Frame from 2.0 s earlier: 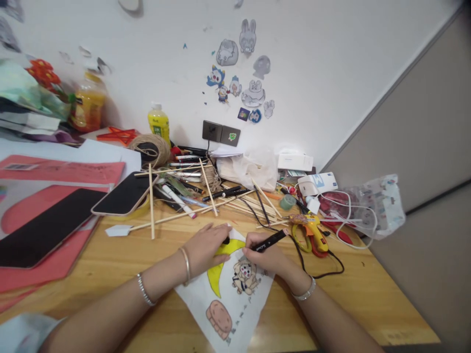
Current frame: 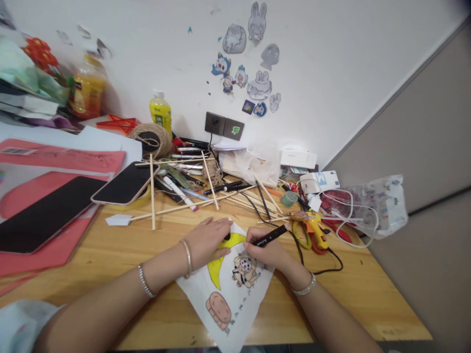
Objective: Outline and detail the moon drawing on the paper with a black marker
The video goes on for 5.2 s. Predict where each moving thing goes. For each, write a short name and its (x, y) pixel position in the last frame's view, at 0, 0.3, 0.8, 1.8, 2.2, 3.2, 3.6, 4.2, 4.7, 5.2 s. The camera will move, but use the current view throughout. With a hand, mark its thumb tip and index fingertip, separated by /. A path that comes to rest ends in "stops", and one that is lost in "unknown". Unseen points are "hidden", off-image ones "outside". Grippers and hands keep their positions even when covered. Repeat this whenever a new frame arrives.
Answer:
white paper with yellow moon drawing: (227, 277) (227, 277) (227, 277) (224, 268) (229, 232) (237, 232) (233, 247) (235, 252) (235, 274) (235, 280)
black marker: (268, 237) (269, 238) (269, 237) (291, 228) (305, 232) (290, 222) (284, 219) (282, 223) (279, 230) (268, 233)
black marker cap: (227, 236) (227, 237) (226, 237) (218, 221) (206, 203) (186, 192) (210, 210) (205, 210) (218, 227) (224, 233)
left hand: (228, 252)/(231, 235) (228, 252)/(232, 234) (228, 252)/(231, 236) (218, 232)/(218, 228) (220, 211)/(215, 208) (204, 191)/(197, 195) (217, 204)/(219, 211) (217, 225)/(206, 218) (223, 237)/(219, 235) (221, 241)/(222, 242)
right hand: (246, 245)/(250, 250) (246, 244)/(250, 250) (247, 245)/(250, 250) (269, 216)/(270, 224) (284, 208)/(284, 208) unknown

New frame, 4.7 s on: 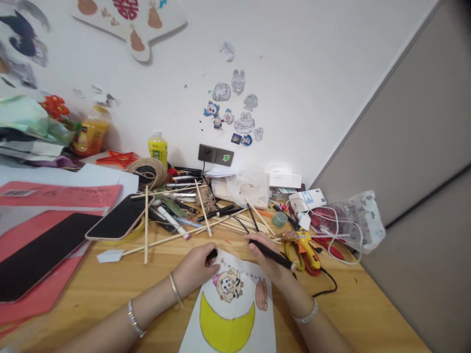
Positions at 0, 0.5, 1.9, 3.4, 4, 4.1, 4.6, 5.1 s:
white paper with yellow moon drawing: (229, 306) (230, 314) (230, 314) (220, 283) (223, 306) (224, 308) (226, 315) (226, 315)
black marker: (269, 253) (260, 257) (259, 259) (278, 247) (271, 249) (269, 251) (255, 258) (254, 261)
black marker cap: (212, 255) (218, 261) (219, 261) (205, 244) (212, 256) (214, 256) (219, 259) (220, 261)
left hand: (217, 266)/(213, 264) (215, 270)/(216, 271) (215, 271)/(217, 270) (205, 253)/(213, 249) (206, 270)/(215, 263) (210, 272)/(219, 264) (220, 267)/(226, 265) (219, 270)/(223, 268)
right hand: (251, 245)/(245, 240) (241, 262)/(243, 270) (240, 263)/(243, 270) (263, 233)/(260, 239) (254, 242)/(250, 245) (250, 247)/(249, 251) (236, 260)/(240, 269) (235, 263)/(238, 273)

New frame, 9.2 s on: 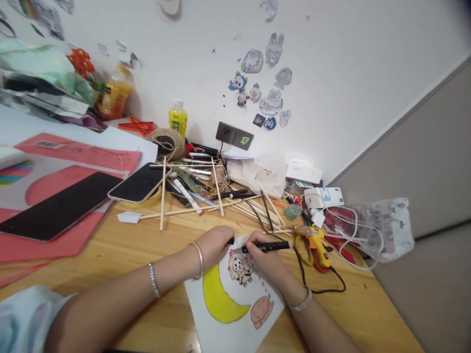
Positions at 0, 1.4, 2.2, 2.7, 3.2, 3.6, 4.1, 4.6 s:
white paper with yellow moon drawing: (233, 290) (233, 290) (233, 290) (224, 268) (226, 255) (230, 256) (234, 265) (233, 266)
black marker: (267, 246) (268, 247) (268, 245) (291, 236) (274, 241) (276, 239) (273, 238) (270, 240)
black marker cap: (231, 240) (231, 241) (231, 241) (218, 219) (208, 207) (213, 216) (220, 228) (221, 229)
left hand: (227, 244)/(228, 248) (226, 244)/(230, 247) (226, 246)/(229, 248) (213, 222)/(218, 226) (214, 212)/(214, 213) (216, 224)/(214, 223) (218, 236)/(219, 236) (217, 238)/(219, 237)
right hand: (248, 243)/(249, 252) (247, 243)/(251, 253) (248, 242)/(252, 254) (282, 220)/(273, 223) (256, 229)/(254, 222) (261, 226)/(259, 221) (251, 238)/(256, 244) (250, 240)/(253, 246)

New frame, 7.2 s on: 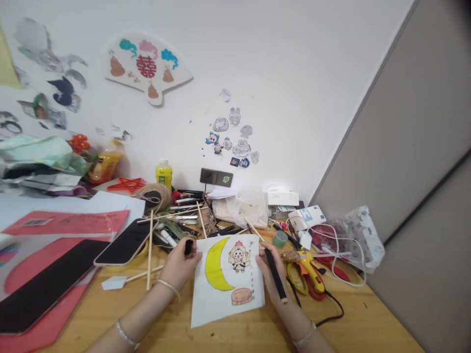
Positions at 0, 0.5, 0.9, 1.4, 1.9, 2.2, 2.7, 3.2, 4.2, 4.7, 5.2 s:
white paper with yellow moon drawing: (227, 277) (224, 290) (223, 306) (224, 307) (224, 307) (224, 307) (224, 307) (224, 307) (221, 298) (225, 284) (229, 294)
black marker: (274, 273) (271, 269) (269, 267) (270, 270) (269, 270) (270, 270) (270, 269) (270, 269) (286, 265) (284, 270) hidden
black marker cap: (188, 247) (193, 252) (204, 261) (207, 266) (208, 267) (208, 267) (209, 267) (209, 268) (201, 259) (190, 252) (194, 250)
left hand: (201, 252)/(194, 250) (200, 259)/(196, 256) (204, 276)/(205, 268) (206, 281)/(211, 273) (206, 281)/(211, 273) (206, 281)/(211, 273) (208, 280)/(211, 273) (208, 280)/(211, 274) (206, 263)/(205, 264) (203, 256)/(196, 254) (210, 253)/(203, 253)

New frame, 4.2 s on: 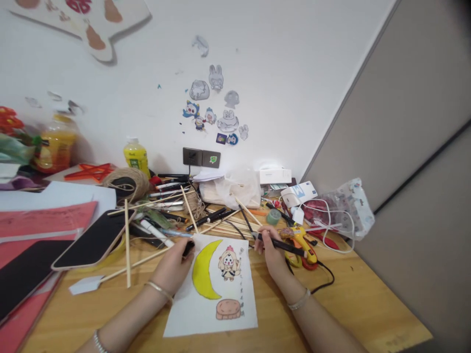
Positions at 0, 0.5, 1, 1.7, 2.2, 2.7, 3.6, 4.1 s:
white paper with yellow moon drawing: (213, 283) (216, 271) (221, 281) (238, 298) (234, 302) (223, 318) stops
black marker: (280, 244) (278, 249) hidden hidden (260, 249) (258, 251) (256, 256) (256, 255)
black marker cap: (188, 248) (174, 243) (178, 240) (200, 273) (208, 260) (209, 264) (214, 266) (214, 267)
left hand: (194, 252)/(194, 252) (190, 245)/(182, 244) (197, 242)/(190, 242) (217, 279)/(209, 276) (213, 270)/(214, 269) (208, 279)/(210, 274) (209, 278)/(216, 275) (209, 278)/(216, 275)

